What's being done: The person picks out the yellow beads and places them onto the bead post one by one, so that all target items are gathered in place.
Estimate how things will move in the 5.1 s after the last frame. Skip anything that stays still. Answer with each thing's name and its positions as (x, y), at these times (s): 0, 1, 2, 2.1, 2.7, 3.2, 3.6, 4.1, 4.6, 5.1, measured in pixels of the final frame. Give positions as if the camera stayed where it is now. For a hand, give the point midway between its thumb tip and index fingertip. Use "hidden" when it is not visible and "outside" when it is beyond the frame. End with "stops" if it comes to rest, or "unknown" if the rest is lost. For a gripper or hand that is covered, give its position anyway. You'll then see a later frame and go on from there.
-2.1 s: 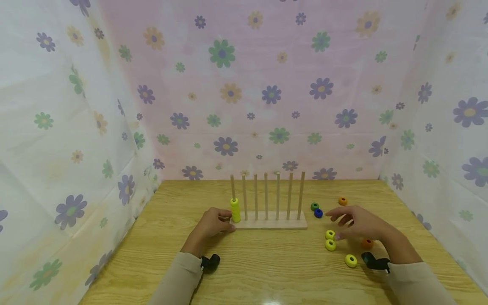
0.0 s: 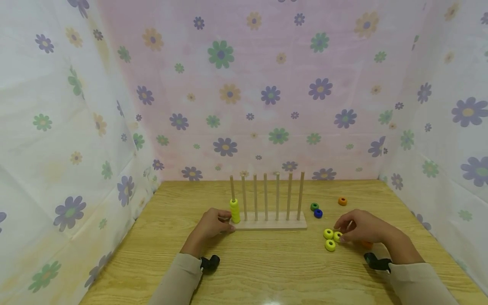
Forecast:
yellow bead: (338, 236) (332, 220) (313, 195) (310, 191) (296, 183) (289, 180) (282, 175) (277, 169) (270, 166) (262, 164)
right hand: (342, 236) (336, 222) (317, 198) (314, 194) (300, 188) (293, 183) (286, 177) (281, 172) (273, 169) (266, 167)

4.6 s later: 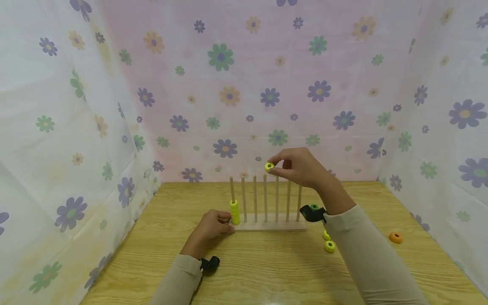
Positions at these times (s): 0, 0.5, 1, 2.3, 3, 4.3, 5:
yellow bead: (269, 167) (261, 165) (258, 166) (244, 166) (234, 172) (231, 175) (230, 175)
right hand: (272, 170) (265, 168) (261, 168) (246, 168) (237, 174) (233, 177) (233, 177)

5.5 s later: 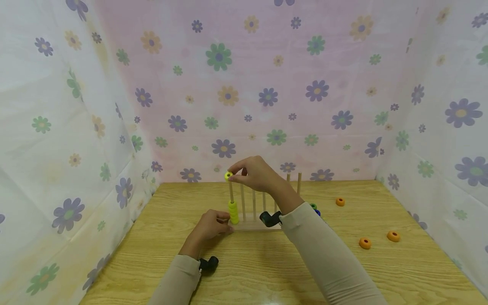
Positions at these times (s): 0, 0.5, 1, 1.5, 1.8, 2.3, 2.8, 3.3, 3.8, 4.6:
yellow bead: (228, 175) (229, 176) (232, 198) stops
right hand: (232, 178) (232, 178) (233, 178) (236, 176) (238, 176) (246, 177) (255, 180) (266, 184) (276, 191) (300, 200)

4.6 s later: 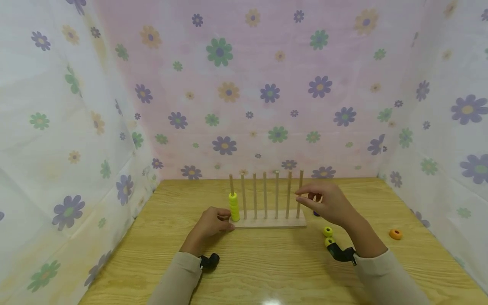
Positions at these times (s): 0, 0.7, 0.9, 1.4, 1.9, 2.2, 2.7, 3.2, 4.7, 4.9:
yellow bead: (328, 231) (328, 231) (328, 231) (328, 231) (327, 231) (326, 228) (326, 226) (325, 226) (324, 214) (322, 211)
right hand: (301, 198) (325, 217) (328, 224) (329, 232) (328, 232) (328, 230) (331, 227) (330, 230) (328, 216) (326, 213)

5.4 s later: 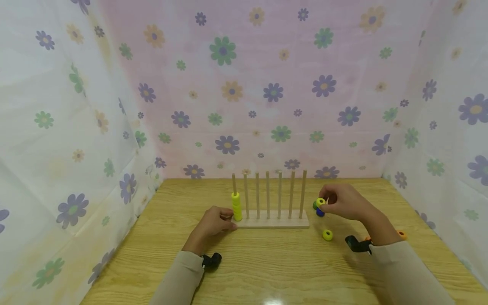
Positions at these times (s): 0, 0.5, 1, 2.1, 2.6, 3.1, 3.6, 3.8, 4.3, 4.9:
yellow bead: (320, 202) (314, 196) (307, 191) (303, 180) (304, 176) (300, 174) (298, 172) (297, 171) (291, 166) (281, 167)
right hand: (325, 205) (318, 200) (312, 194) (308, 185) (307, 180) (304, 177) (302, 176) (301, 174) (292, 168) (281, 170)

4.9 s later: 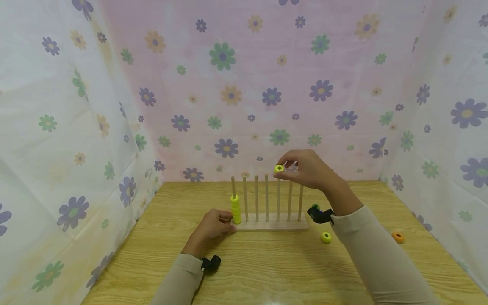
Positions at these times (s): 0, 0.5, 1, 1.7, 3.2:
yellow bead: (279, 169) (273, 166) (269, 169) (252, 171) (235, 170)
right hand: (280, 173) (271, 168) (268, 173) (252, 175) (236, 171)

